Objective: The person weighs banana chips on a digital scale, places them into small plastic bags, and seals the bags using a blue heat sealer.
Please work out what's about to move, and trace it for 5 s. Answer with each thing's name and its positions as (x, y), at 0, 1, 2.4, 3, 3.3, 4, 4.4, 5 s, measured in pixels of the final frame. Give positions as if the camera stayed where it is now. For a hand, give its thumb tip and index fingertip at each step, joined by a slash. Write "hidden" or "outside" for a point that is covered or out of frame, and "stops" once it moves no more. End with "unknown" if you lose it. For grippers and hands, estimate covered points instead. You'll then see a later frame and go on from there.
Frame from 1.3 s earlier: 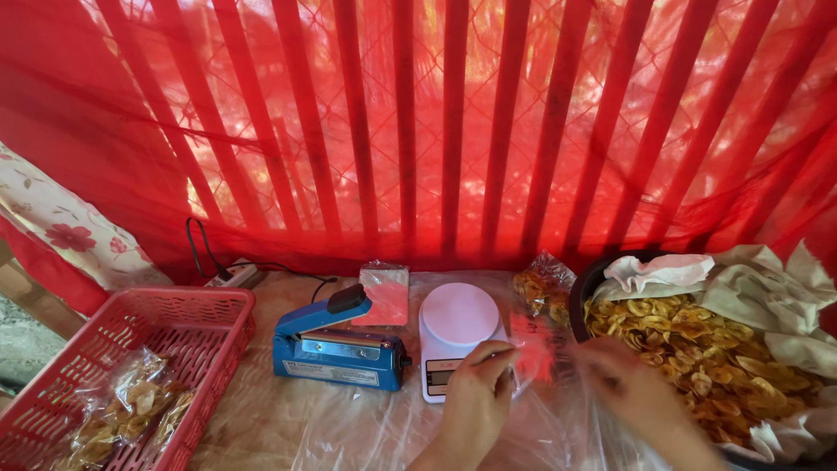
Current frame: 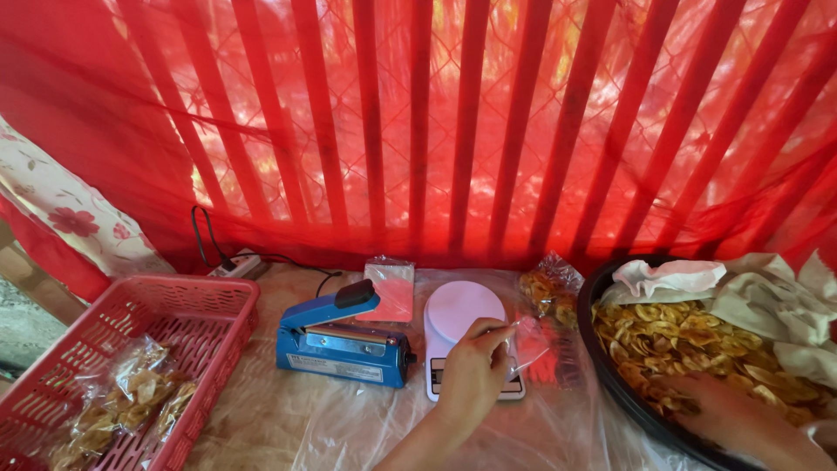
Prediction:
small clear plastic bag: (530, 345) (532, 343) (497, 327) (494, 319) (484, 317) (481, 311) (484, 318) (493, 325)
handful of banana chips: hidden hidden (504, 302) (501, 314) (493, 313) (478, 312) (488, 321) hidden
handful of banana chips: hidden hidden hidden hidden hidden hidden (661, 343) (507, 292)
left hand: (502, 348)/(511, 331) (516, 350)/(524, 330) (498, 321)/(493, 289) (488, 315)/(485, 285) (473, 312)/(474, 285) (474, 307)/(479, 281) (478, 307)/(486, 284) (498, 309)/(499, 287)
right hand: (675, 413)/(657, 382) (656, 357)/(663, 342) (506, 299)/(506, 286) (513, 282)/(506, 269) (655, 348)/(669, 330) (689, 396)/(682, 372) (657, 327)/(656, 314) (511, 287)/(507, 275)

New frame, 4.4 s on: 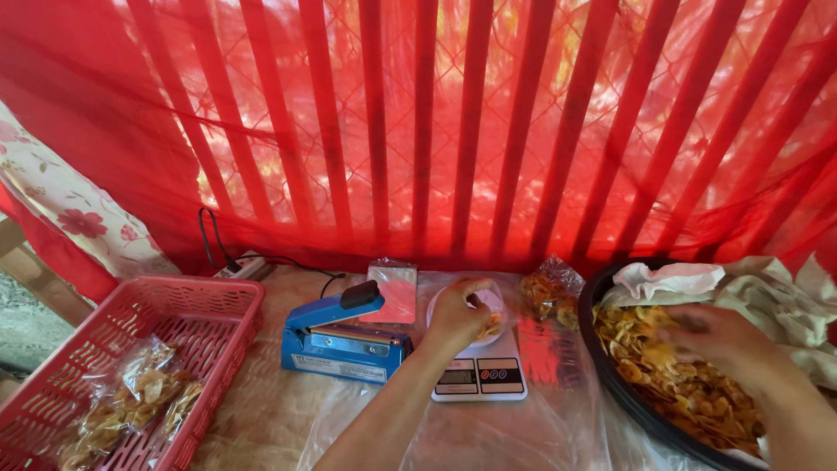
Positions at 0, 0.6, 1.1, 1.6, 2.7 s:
small clear plastic bag: (488, 319) (497, 326) (504, 328) (504, 325) (484, 316)
handful of banana chips: (664, 345) (512, 293) (511, 304) (506, 304) (480, 322)
left hand: (482, 308)/(491, 286) (502, 311)/(503, 288) (508, 314)/(512, 291) (508, 319)/(518, 295) (480, 305)/(482, 276)
right hand: (660, 329)/(659, 317) (515, 288)/(511, 277) (515, 302)/(506, 286) (511, 308)/(505, 298) (683, 409)/(670, 389)

